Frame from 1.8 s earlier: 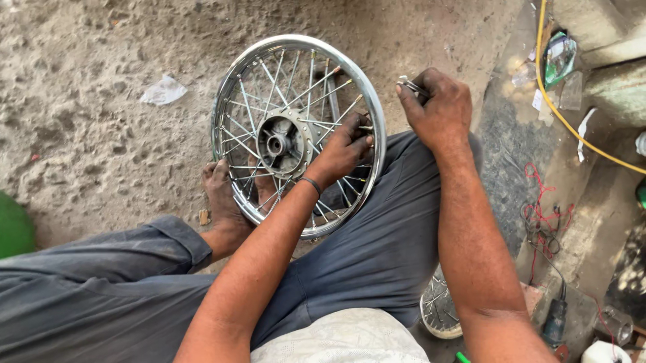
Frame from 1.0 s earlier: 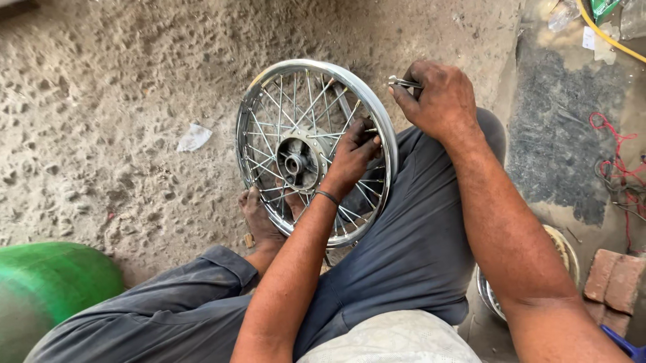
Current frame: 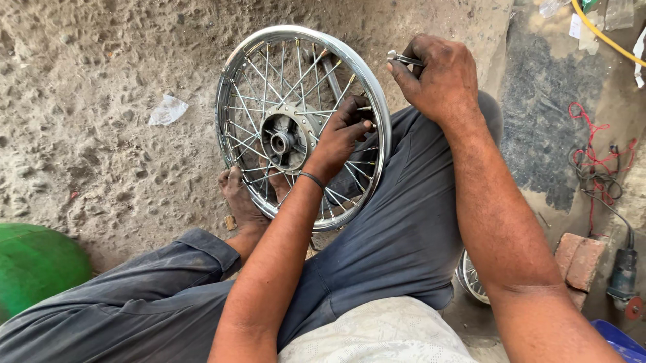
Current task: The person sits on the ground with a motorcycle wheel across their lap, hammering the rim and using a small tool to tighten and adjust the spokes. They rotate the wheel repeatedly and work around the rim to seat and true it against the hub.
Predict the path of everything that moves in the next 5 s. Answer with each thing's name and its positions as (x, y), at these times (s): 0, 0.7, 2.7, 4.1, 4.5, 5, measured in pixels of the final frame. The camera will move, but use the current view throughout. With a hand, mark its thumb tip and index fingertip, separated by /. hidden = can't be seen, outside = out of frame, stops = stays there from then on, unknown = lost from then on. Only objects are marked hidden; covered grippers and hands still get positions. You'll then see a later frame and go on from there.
chrome spoked motorcycle wheel: (303, 128) (303, 127) (331, 77) (283, 137) (206, 154) (206, 145)
small metal spoke wrench: (404, 59) (407, 57) (363, 66) (366, 45) (289, 119) (256, 121)
left hand: (370, 123)/(373, 109) (364, 134)/(359, 108) unknown
right hand: (392, 65)/(411, 66) (394, 63)/(412, 64) (354, 73)/(364, 61) (373, 55)/(372, 40) (288, 124)/(283, 117) (211, 139)/(202, 140)

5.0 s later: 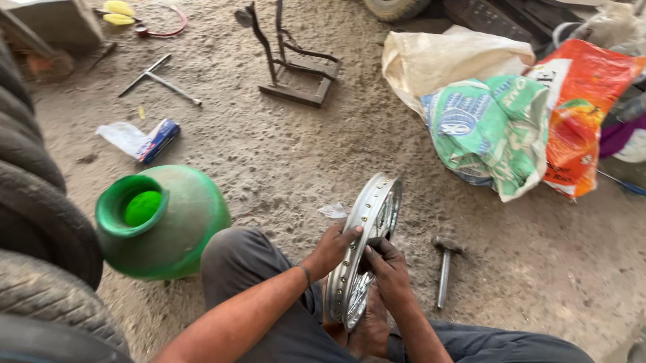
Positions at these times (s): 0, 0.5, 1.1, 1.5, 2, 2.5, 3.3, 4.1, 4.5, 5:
small metal spoke wrench: (399, 259) (381, 245) (388, 251) (385, 226) (374, 243) (362, 261) hidden hidden (387, 226) (371, 241)
right hand: (370, 249)/(364, 245) (380, 240)/(373, 238) (373, 243)/(372, 242) (377, 224)/(376, 221) (371, 249)/(371, 250) (362, 261)/(364, 264) (380, 234)/(377, 238) (372, 238)/(371, 240) (379, 226)/(376, 227) (373, 240)/(369, 239)

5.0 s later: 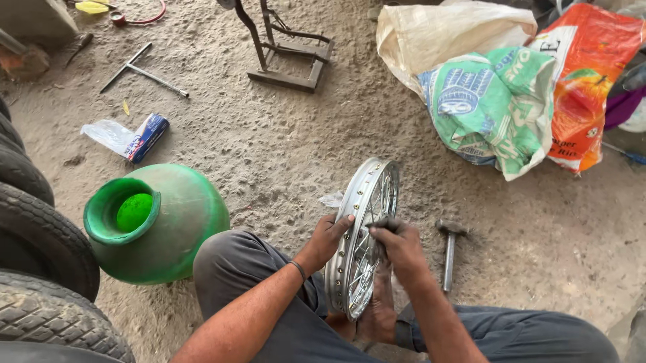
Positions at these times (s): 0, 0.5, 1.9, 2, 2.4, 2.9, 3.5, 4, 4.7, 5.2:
chrome spoked motorcycle wheel: (362, 238) (360, 239) (347, 226) (347, 225) (341, 229) (346, 232) stops
small metal spoke wrench: (371, 230) (362, 233) (311, 219) (317, 220) (327, 209) (339, 194) hidden hidden (346, 197) (358, 221)
left hand: (351, 217)/(359, 223) (339, 219)/(342, 220) (295, 203)/(306, 215) (298, 207)/(309, 216) (296, 217)/(301, 220) (304, 218)/(309, 224) (313, 217)/(319, 217) (314, 214)/(322, 223) stops
right hand: (373, 229)/(370, 228) (358, 242)/(353, 236) (312, 227)/(315, 217) (323, 233)/(326, 219) (328, 226)/(328, 218) (336, 198)/(336, 195) (342, 226)/(343, 228) (341, 192)/(348, 188) (345, 197)/(345, 196) (345, 215)/(343, 217)

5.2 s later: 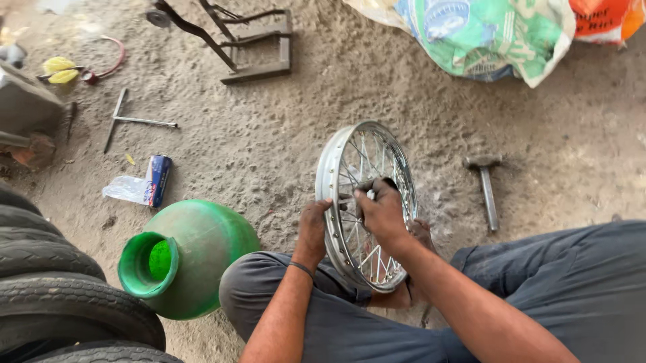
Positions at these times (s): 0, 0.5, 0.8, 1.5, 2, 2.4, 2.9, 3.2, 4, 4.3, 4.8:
small metal spoke wrench: (369, 195) (367, 186) (364, 182) (364, 188) (365, 192) (340, 222) (331, 232) (325, 238) (331, 229) stops
left hand: (328, 205)/(334, 207) (328, 206)/(333, 201) (326, 201)/(334, 208) (323, 204)/(338, 206) (327, 210)/(334, 208) (314, 203)/(335, 200) stops
right hand: (354, 193)/(354, 195) (358, 191)/(355, 192) (352, 186)/(359, 186) (352, 217)/(358, 216) (349, 194)/(357, 193) (342, 228)/(338, 221) (344, 229)/(349, 219) (337, 246)/(331, 230) (335, 233)/(337, 223) stops

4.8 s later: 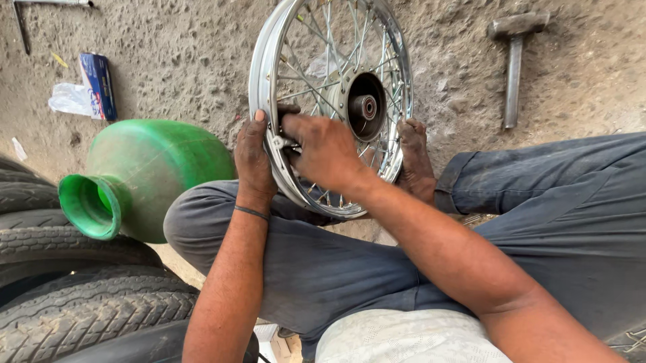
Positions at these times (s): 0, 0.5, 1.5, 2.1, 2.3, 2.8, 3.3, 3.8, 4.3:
chrome spoked motorcycle wheel: (331, 101) (331, 103) (371, 131) (474, 112) (486, 114) (491, 114) stops
small metal spoke wrench: (286, 143) (288, 142) (392, 83) (644, 7) outside outside outside outside outside
left hand: (256, 114)/(288, 112) (257, 111)/(291, 109) (360, 125)/(361, 113) (556, 84)/(570, 85) (596, 94)/(605, 103) (602, 96)/(598, 116) (614, 104)/(612, 121) (609, 103)/(611, 118) (606, 139)/(616, 121)
right hand: (300, 148)/(294, 134) (292, 150)/(290, 136) (384, 94)/(389, 81) (599, 13)/(604, 16) (632, 31)/(621, 43) outside/(642, 42) outside stops

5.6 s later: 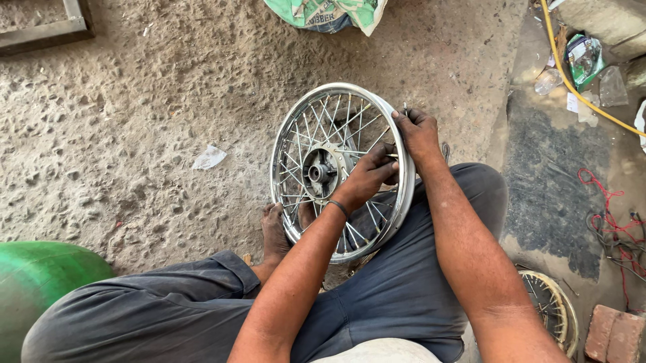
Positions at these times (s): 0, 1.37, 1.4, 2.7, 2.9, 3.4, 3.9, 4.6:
chrome spoked motorcycle wheel: (342, 172) (343, 169) (342, 170) (341, 169) (339, 168) (245, 180) (209, 188) (206, 189)
small metal spoke wrench: (406, 111) (408, 110) (408, 110) (402, 103) (401, 99) (305, 138) (173, 216) (173, 239)
left hand: (400, 168)/(403, 156) (401, 168)/(405, 152) (402, 168)/(405, 152) (397, 156)/(402, 139) (395, 153)/(400, 140) (225, 167)/(231, 167) (131, 197)/(150, 202) (117, 206)/(159, 210)
right hand: (395, 112)/(393, 118) (399, 112)/(399, 117) (399, 112)/(399, 118) (393, 106)/(392, 109) (392, 102)/(390, 103) (304, 155)/(292, 142) (175, 217)/(173, 206) (178, 246)/(171, 236)

